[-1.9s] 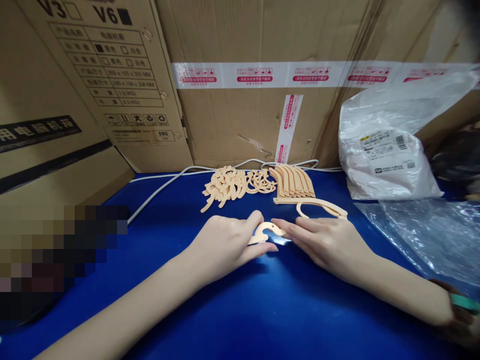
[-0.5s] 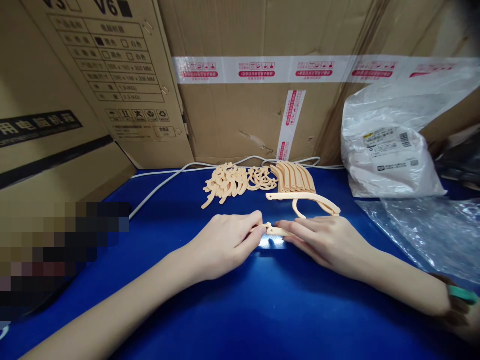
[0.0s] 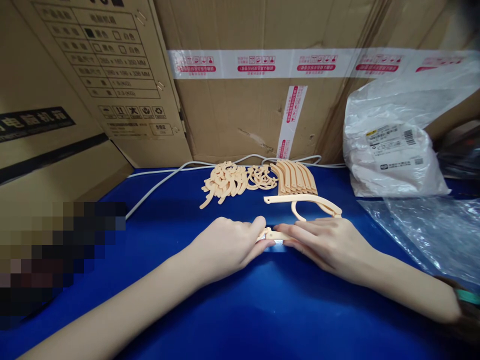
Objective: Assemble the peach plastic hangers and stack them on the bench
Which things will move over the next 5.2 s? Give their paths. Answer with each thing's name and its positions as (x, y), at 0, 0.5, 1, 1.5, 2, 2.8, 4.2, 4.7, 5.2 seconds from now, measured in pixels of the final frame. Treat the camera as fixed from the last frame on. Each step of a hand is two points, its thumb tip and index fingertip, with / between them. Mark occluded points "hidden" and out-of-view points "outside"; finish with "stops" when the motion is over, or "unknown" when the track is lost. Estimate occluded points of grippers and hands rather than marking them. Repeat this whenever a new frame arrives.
peach folding hanger body: (309, 201) (305, 205) (305, 206) (305, 206) (306, 203) (304, 205) (293, 210) (291, 213) (299, 223)
small curved peach hanger clip: (263, 233) (267, 234) (264, 236) (264, 237) (263, 236) (261, 243) (246, 228) (246, 228) (247, 245)
left hand: (270, 242)/(253, 239) (271, 238)/(253, 238) (270, 240)/(253, 241) (269, 240)/(251, 243) (271, 242)/(253, 243) (274, 249)/(251, 245) (258, 226)/(240, 232) (253, 226)/(239, 234) (247, 246)/(244, 252)
right hand: (290, 242)/(277, 232) (291, 240)/(277, 233) (290, 242)/(278, 237) (291, 243)/(275, 237) (291, 241)/(278, 233) (290, 245)/(276, 236) (295, 231)/(289, 215) (306, 214)/(301, 210) (307, 213)/(297, 209)

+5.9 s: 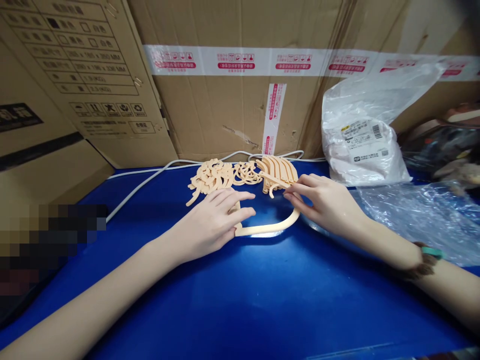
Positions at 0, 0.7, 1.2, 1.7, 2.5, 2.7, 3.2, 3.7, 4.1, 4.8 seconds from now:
peach folding hanger body: (282, 211) (281, 211) (279, 213) (273, 211) (256, 231) (250, 239) (236, 239) (233, 228) stops
small curved peach hanger clip: (238, 215) (251, 213) (252, 230) (251, 223) (244, 219) (244, 218) (245, 220) (241, 215) stops
left hand: (234, 220)/(252, 217) (241, 221)/(246, 215) (245, 223)/(251, 220) (244, 231)/(242, 225) (240, 217)/(236, 214) (246, 229)/(241, 214) (233, 227)/(244, 221) (226, 219)/(236, 219) (212, 193)/(206, 192) (207, 182)/(205, 180)
right hand: (288, 196)/(289, 198) (287, 198)/(288, 199) (285, 198)/(289, 201) (283, 206)/(281, 205) (268, 255)/(265, 236) (265, 264)/(262, 250) (269, 235)/(262, 223) (270, 243)/(261, 232) (271, 239)/(259, 227) (273, 236)/(263, 228)

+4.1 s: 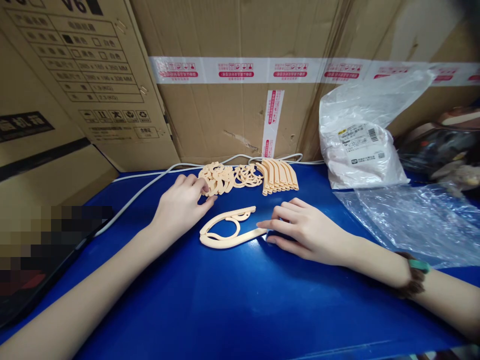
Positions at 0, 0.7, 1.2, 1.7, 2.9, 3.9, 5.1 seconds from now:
peach folding hanger body: (229, 229) (230, 230) (230, 230) (252, 233) (231, 225) (234, 228) (237, 219)
small curved peach hanger clip: hidden (207, 181) (213, 184) (270, 197) (267, 215) (275, 210) (272, 213)
left hand: (214, 195)/(208, 194) (209, 185)/(207, 183) (214, 183)/(211, 185) (264, 217)/(254, 228) (232, 211)/(234, 211) (249, 245)/(241, 243) (251, 226)/(242, 229)
right hand: (270, 239)/(258, 228) (272, 237)/(262, 229) (271, 238)/(262, 229) (273, 229)/(261, 195) (274, 224)/(272, 221) (273, 221)/(282, 219) (274, 218)/(272, 223)

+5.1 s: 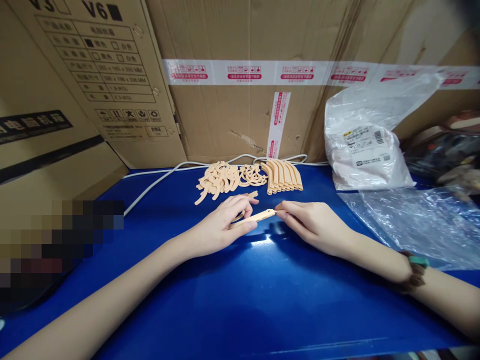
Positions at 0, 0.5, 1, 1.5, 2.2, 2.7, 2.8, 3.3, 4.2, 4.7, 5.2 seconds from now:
peach folding hanger body: (244, 215) (244, 214) (246, 216) (247, 216) (247, 217) (246, 214) (245, 214) (246, 215) (247, 218) (250, 223) (246, 228)
small curved peach hanger clip: (277, 211) (276, 209) (273, 214) (278, 211) (274, 214) (282, 209) (282, 209) (280, 212) (274, 218) (285, 227) (291, 237)
left hand: (257, 222)/(248, 225) (258, 223)/(248, 225) (260, 225)/(260, 229) (261, 226)/(262, 228) (260, 225)/(262, 231) (260, 225)/(259, 228) (260, 226)/(259, 228) (261, 226)/(261, 229) (260, 228)/(262, 233) (260, 233)/(255, 238) (244, 221)/(253, 207)
right hand: (280, 215)/(276, 220) (279, 215)/(275, 220) (271, 221)/(270, 226) (273, 220)/(273, 216) (277, 221)/(271, 211) (274, 217)/(275, 217) (273, 216)/(278, 222) (272, 217)/(276, 228) (275, 223)/(272, 217) (275, 235)/(275, 229) (276, 259)/(271, 235)

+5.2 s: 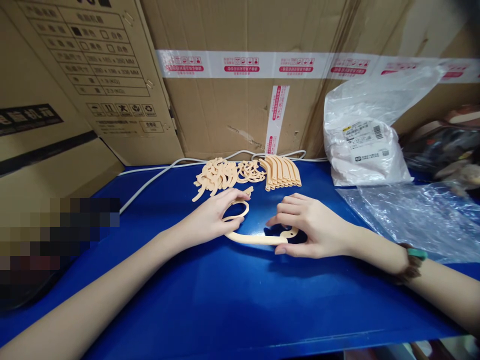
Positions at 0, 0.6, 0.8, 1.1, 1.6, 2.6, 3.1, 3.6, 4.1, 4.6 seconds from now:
peach folding hanger body: (244, 224) (242, 221) (242, 225) (242, 224) (247, 223) (248, 231) (259, 225) (254, 224) (216, 205) (215, 203)
small curved peach hanger clip: (289, 233) (266, 218) (260, 234) (265, 235) (263, 232) (258, 225) (268, 232) (239, 215) hidden hidden
left hand: (242, 217)/(251, 203) (243, 214)/(250, 200) (245, 214)/(252, 201) (245, 219)/(252, 203) (251, 229)/(259, 209) (237, 218)/(258, 213) (240, 219)/(254, 212) (247, 240)/(249, 209) (209, 215)/(209, 197) (208, 212)/(210, 193)
right hand: (274, 255)/(269, 230) (276, 242)/(268, 221) (277, 255)/(262, 238) (278, 251)/(257, 236) (277, 236)/(260, 231) (276, 222)/(260, 216) (272, 227)/(261, 208) (271, 237)/(259, 205) (272, 235)/(260, 216) (273, 236)/(260, 218)

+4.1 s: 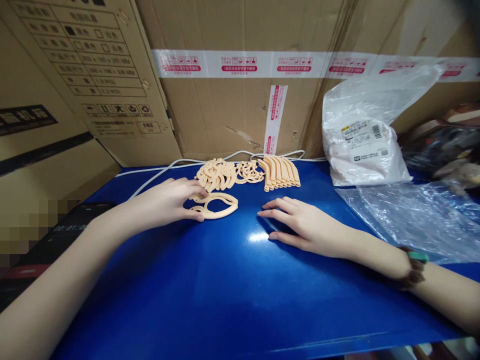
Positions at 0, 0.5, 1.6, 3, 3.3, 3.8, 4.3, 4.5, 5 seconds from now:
peach plastic hanger hook: hidden hidden hidden (240, 172) (240, 170) (255, 205) (269, 211) (269, 198) (271, 207)
left hand: (207, 217)/(207, 198) (206, 214)/(208, 194) (212, 211)/(215, 188) (252, 235)/(261, 224) (252, 235)/(261, 224) (240, 206)/(251, 180) (247, 220)/(258, 212) (251, 218)/(261, 205) (263, 228)/(261, 227)
right hand: (271, 237)/(259, 218) (271, 237)/(258, 219) (271, 238)/(259, 220) (244, 176)/(242, 178) (246, 172)/(248, 176) (270, 209)/(273, 210) (285, 207)/(275, 205) (280, 206)/(283, 211) (269, 212)/(274, 224)

